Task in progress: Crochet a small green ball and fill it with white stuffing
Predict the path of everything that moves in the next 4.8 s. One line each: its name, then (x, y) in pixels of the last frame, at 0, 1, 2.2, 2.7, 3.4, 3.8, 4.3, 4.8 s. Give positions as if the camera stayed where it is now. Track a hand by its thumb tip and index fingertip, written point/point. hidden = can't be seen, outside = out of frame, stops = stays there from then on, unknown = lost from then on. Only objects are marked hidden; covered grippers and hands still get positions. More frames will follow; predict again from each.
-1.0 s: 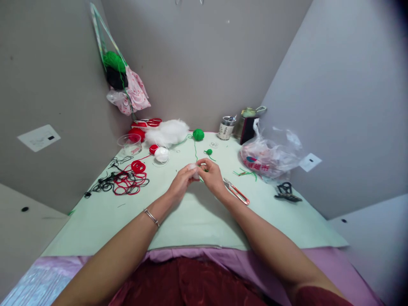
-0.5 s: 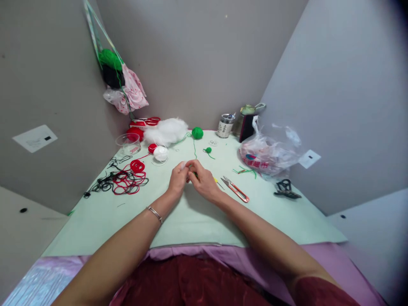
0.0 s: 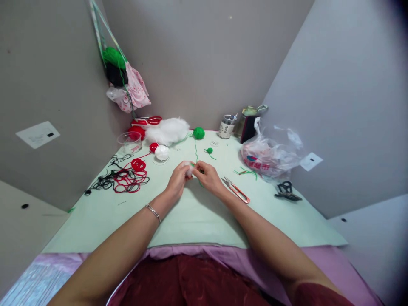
left hand: (193, 161)/(194, 159) (194, 163)/(194, 160) (195, 166)/(197, 165) (194, 162)/(194, 161) (197, 165)/(197, 163) (196, 163)/(197, 162) (200, 166)/(200, 168) (193, 169)/(195, 163)

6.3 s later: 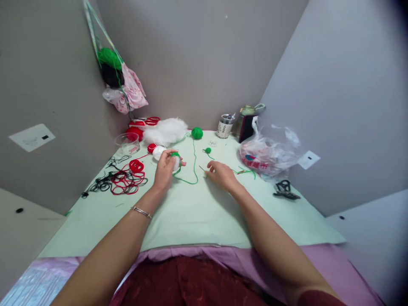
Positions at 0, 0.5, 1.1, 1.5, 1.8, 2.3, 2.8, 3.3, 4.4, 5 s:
small green crochet ball with white stuffing: (175, 159) (181, 163) (186, 165) (187, 166) (187, 166) (187, 167) (187, 164) (179, 159) (189, 166) (193, 166)
yellow-handled crochet hook: (205, 170) (205, 163) (196, 172) (197, 174) (197, 175) (193, 174) (200, 177) (201, 208) (197, 170) (201, 165)
left hand: (178, 156)/(176, 153) (186, 162)/(185, 159) (187, 166)/(190, 161) (188, 167)/(190, 162) (189, 166)/(191, 165) (187, 165)/(191, 165) (186, 165)/(190, 165) (180, 159)/(184, 157) (188, 164)/(192, 165) (193, 166)/(196, 163)
right hand: (207, 171)/(205, 169) (205, 166)/(202, 168) (192, 170)/(188, 178) (192, 172)/(190, 178) (192, 169)/(190, 177) (190, 172)/(189, 179) (192, 171)/(191, 178) (187, 201)/(187, 209) (190, 169)/(194, 174) (195, 166)/(198, 174)

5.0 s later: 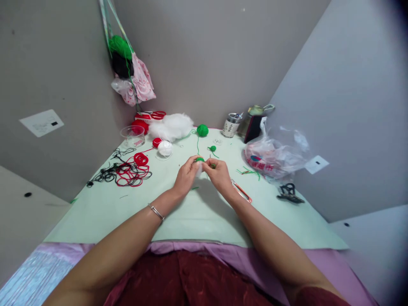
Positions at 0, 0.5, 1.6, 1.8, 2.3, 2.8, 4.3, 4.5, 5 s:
left hand: (201, 162)/(203, 160) (199, 160)/(197, 160) (201, 162)/(198, 161) (200, 160)/(203, 157) (201, 163)/(200, 161) (198, 161)/(195, 161) (195, 159)/(194, 156) (196, 158)/(196, 157) (202, 163)/(201, 158)
right hand: (201, 163)/(204, 171) (197, 171)/(200, 176) (199, 165)/(202, 172) (204, 163)/(207, 169) (201, 167)/(203, 172) (199, 164)/(200, 173) (193, 172)/(191, 174) (194, 169)/(195, 174) (200, 163)/(205, 170)

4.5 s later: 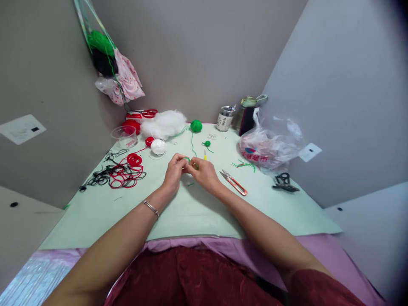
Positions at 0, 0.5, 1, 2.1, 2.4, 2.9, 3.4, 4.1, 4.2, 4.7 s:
small green crochet ball with white stuffing: (187, 161) (191, 158) (188, 160) (180, 153) (184, 156) (186, 158) (183, 158) (183, 157) (185, 157) (186, 159)
yellow-handled crochet hook: (205, 156) (205, 156) (205, 156) (205, 156) (206, 157) (203, 158) (190, 164) (196, 169) (197, 168) (191, 168)
left hand: (188, 155)/(189, 153) (195, 159)/(193, 154) (193, 160)/(189, 156) (183, 152)/(180, 150) (189, 156)/(185, 152) (190, 158)/(187, 154) (185, 158)/(180, 155) (186, 159)/(183, 156) (187, 157)/(184, 155) (187, 160)/(183, 159)
right hand: (187, 166)/(189, 170) (193, 159)/(199, 166) (190, 159)/(191, 170) (195, 158)/(193, 161) (204, 161)/(206, 156) (208, 162)/(206, 162) (192, 164)/(190, 166) (192, 164)/(189, 165) (192, 163)/(190, 165) (186, 168)/(189, 172)

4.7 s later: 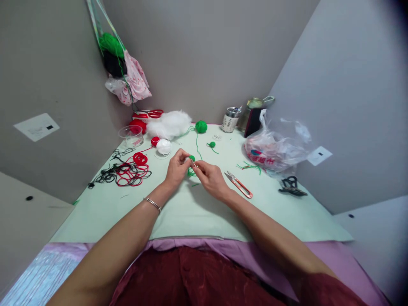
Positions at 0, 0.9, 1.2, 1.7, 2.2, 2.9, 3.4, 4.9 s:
small green crochet ball with white stuffing: (192, 160) (182, 151) (184, 152) (190, 156) (196, 158) (194, 160) (198, 159) (194, 162)
yellow-handled crochet hook: (198, 168) (201, 188) (214, 158) hidden hidden (229, 175) stops
left hand: (192, 160)/(189, 159) (185, 152)/(185, 148) (184, 152)/(185, 151) (192, 157)/(192, 155) (196, 159)/(199, 156) (196, 157)/(196, 156) (201, 160)/(197, 158) (195, 155)/(194, 154)
right hand: (192, 169)/(195, 172) (190, 179)/(186, 186) (210, 161)/(208, 161) (202, 155)/(203, 165) (197, 161)/(199, 169) (198, 165)/(199, 170) (199, 160)/(203, 165) (197, 167)/(196, 170)

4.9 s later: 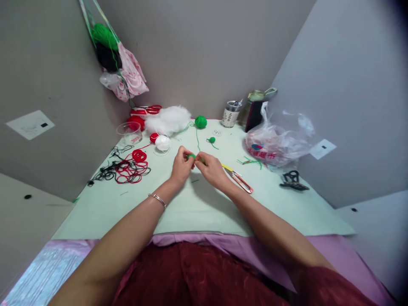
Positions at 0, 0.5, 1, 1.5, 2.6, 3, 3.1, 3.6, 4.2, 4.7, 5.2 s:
small green crochet ball with white stuffing: (193, 158) (196, 158) (193, 160) (194, 159) (193, 156) (191, 158) (191, 158) (180, 148) (186, 152) (190, 155) (194, 156)
yellow-handled crochet hook: (226, 167) (226, 167) (226, 167) (226, 167) (226, 167) (226, 167) (226, 167) (216, 159) (203, 158) (204, 169) (210, 170)
left hand: (193, 151)/(193, 150) (199, 156)/(193, 157) (194, 153)/(195, 150) (197, 156)/(193, 158) (196, 156)/(194, 154) (194, 153)/(193, 150) (192, 153)/(191, 148) (183, 146)/(179, 143) (191, 153)/(189, 148) (195, 158)/(195, 151) (196, 157)/(198, 151)
right hand: (196, 163)/(195, 166) (197, 157)/(200, 162) (195, 165)/(194, 167) (196, 157)/(199, 161) (193, 158)/(200, 166) (193, 163)/(193, 169) (191, 164)/(190, 169) (214, 159)/(211, 157) (203, 155)/(199, 155) (195, 160)/(192, 166) (199, 159)/(195, 166)

